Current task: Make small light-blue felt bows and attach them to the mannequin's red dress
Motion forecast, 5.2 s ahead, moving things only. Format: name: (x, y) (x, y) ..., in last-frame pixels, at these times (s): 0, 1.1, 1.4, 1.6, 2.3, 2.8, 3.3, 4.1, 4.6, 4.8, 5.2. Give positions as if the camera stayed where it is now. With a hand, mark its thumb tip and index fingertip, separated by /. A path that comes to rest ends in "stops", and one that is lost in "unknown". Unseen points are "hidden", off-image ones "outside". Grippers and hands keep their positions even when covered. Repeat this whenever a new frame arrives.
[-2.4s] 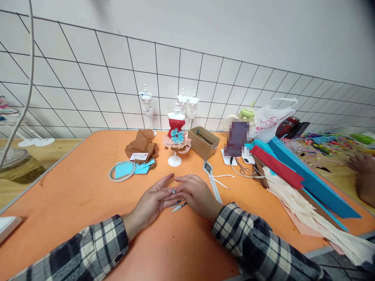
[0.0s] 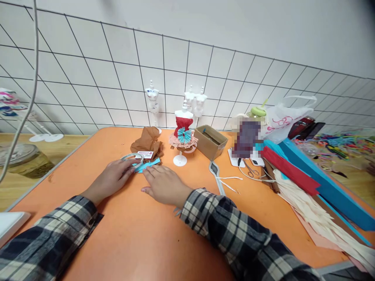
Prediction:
folded light-blue felt strip: hidden (170, 180) (178, 178) (182, 177) (182, 178) (181, 179) (178, 186) (177, 187) (177, 184) (175, 184) (180, 212)
left hand: (134, 169)/(139, 163) (152, 182)/(152, 178) (139, 174)/(136, 166) (132, 168)/(132, 168) (136, 174)/(135, 171) (157, 186)/(159, 183) (178, 190)/(178, 182) (176, 187)/(168, 192) (175, 186)/(172, 188) (175, 188)/(172, 190) (169, 201)/(176, 174)
right hand: (141, 189)/(145, 173) (175, 170)/(172, 170) (159, 181)/(153, 174) (146, 186)/(147, 177) (165, 179)/(164, 177) (185, 174)/(184, 176) (182, 183)/(181, 183) (179, 186)/(180, 186) unknown

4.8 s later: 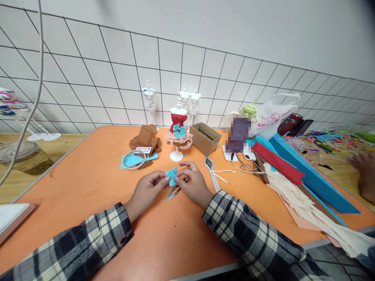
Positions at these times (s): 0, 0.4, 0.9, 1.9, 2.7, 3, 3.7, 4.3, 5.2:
black thread snips: (173, 192) (173, 192) (173, 192) (173, 192) (173, 192) (174, 191) (175, 188) (181, 188) (176, 185)
folded light-blue felt strip: (172, 176) (176, 200) (164, 180) (168, 189) (172, 183) (172, 184) (155, 176) (160, 176) (164, 180)
left hand: (171, 179)/(169, 182) (165, 188)/(172, 167) (169, 178)/(168, 178) (169, 182)/(167, 187) (172, 186)/(162, 191) (169, 188)/(168, 191) (160, 172)/(160, 172) (164, 176)/(163, 175) (170, 183)/(169, 165)
right hand: (177, 178)/(177, 178) (179, 187)/(182, 189) (166, 187)/(170, 182) (172, 190)/(173, 188) (179, 180)/(184, 183) (189, 168)/(191, 171) (185, 192)/(179, 192) (177, 185)/(174, 193) (178, 181)/(177, 195)

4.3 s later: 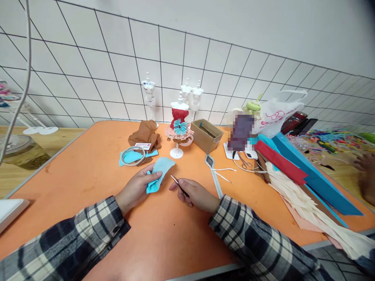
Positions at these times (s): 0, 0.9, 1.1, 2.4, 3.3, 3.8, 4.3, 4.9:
black thread snips: (180, 187) (176, 183) stops
folded light-blue felt strip: (159, 173) (164, 177) (163, 177) (164, 180) (166, 181) (164, 180) (166, 184) (165, 186)
left hand: (163, 173)/(163, 172) (170, 181)/(169, 163) (169, 179)/(168, 162) (169, 179)/(169, 164) (173, 180)/(171, 165) (171, 180)/(170, 164) (175, 185)/(173, 167) (172, 180)/(172, 168)

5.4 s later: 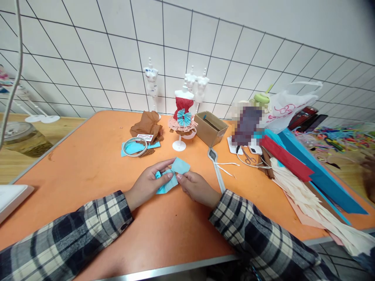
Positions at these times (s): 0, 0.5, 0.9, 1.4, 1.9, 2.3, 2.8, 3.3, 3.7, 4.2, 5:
black thread snips: hidden hidden hidden hidden hidden (164, 180) (150, 164) (185, 163) (193, 167) (200, 165) (200, 165)
folded light-blue felt strip: (166, 182) (167, 183) (167, 183) (154, 163) (157, 163) (157, 163) (150, 152) (155, 152) stops
small light-blue felt rectangle: (180, 166) (183, 167) (183, 166) (182, 187) (179, 186) (176, 203) (176, 203) (176, 203) (182, 194) (175, 183) (177, 187)
short white tape strip: (225, 170) (225, 170) (225, 170) (225, 170) (225, 170) (225, 170) (225, 170) (225, 170) (225, 169) (224, 168) (205, 170)
left hand: (174, 174)/(175, 161) (175, 177)/(177, 163) (176, 177)/(177, 162) (160, 168)/(163, 151) (154, 160)/(152, 144) (137, 157)/(136, 155) (139, 158)/(141, 159) (142, 172)/(146, 169) (176, 184)/(180, 191) (171, 168)/(176, 163) (179, 177)/(186, 169)
right hand: (177, 176)/(182, 187) (176, 176)/(183, 187) (177, 176)/(184, 189) (183, 198)/(183, 197) (187, 197)/(179, 187) (169, 179)/(160, 181) (154, 164)/(147, 164) (185, 168)/(181, 159) (192, 170)/(191, 166) (221, 158)/(222, 162) (216, 177)/(215, 179)

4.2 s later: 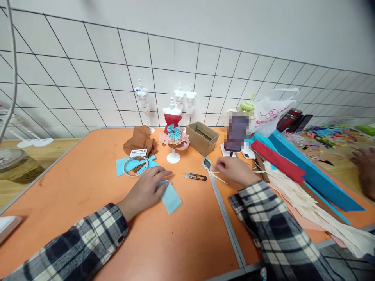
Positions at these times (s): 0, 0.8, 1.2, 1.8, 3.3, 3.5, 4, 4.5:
short white tape strip: (219, 178) (200, 182) hidden hidden (175, 186) (177, 186) (180, 185) (180, 185)
left hand: (166, 183)/(171, 177) (174, 193)/(181, 183) (179, 196)/(183, 193) (172, 187)/(174, 192) (174, 191)/(176, 185) (173, 192)/(178, 180) (172, 194)/(179, 179) (172, 195)/(179, 179)
right hand: (215, 167)/(218, 171) (211, 188)/(211, 190) (187, 198)/(189, 199) (180, 199)/(181, 199) (212, 180)/(221, 179) (213, 178)/(225, 179) (215, 182)/(216, 184) (214, 171)/(227, 172)

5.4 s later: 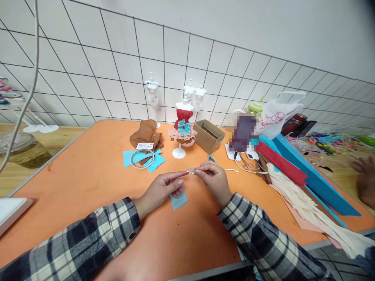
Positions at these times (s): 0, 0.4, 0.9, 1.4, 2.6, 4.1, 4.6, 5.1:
small light-blue felt rectangle: (179, 199) (183, 214) (181, 207) stops
short white tape strip: (192, 171) (190, 170) (186, 180) (185, 182) (184, 180) (189, 179) hidden hidden
left hand: (185, 182)/(189, 174) (192, 201)/(195, 200) (190, 187)/(190, 195) (188, 186)/(187, 192) (187, 184)/(189, 188) (185, 187)/(184, 194) (184, 184)/(183, 189) (187, 207)/(186, 213)
right hand: (195, 172)/(196, 174) (193, 171)/(193, 173) (187, 178)/(190, 178) (186, 184)/(184, 184) (189, 185)/(182, 178) (198, 180)/(197, 180) (217, 154)/(216, 154) (216, 136)/(217, 137)

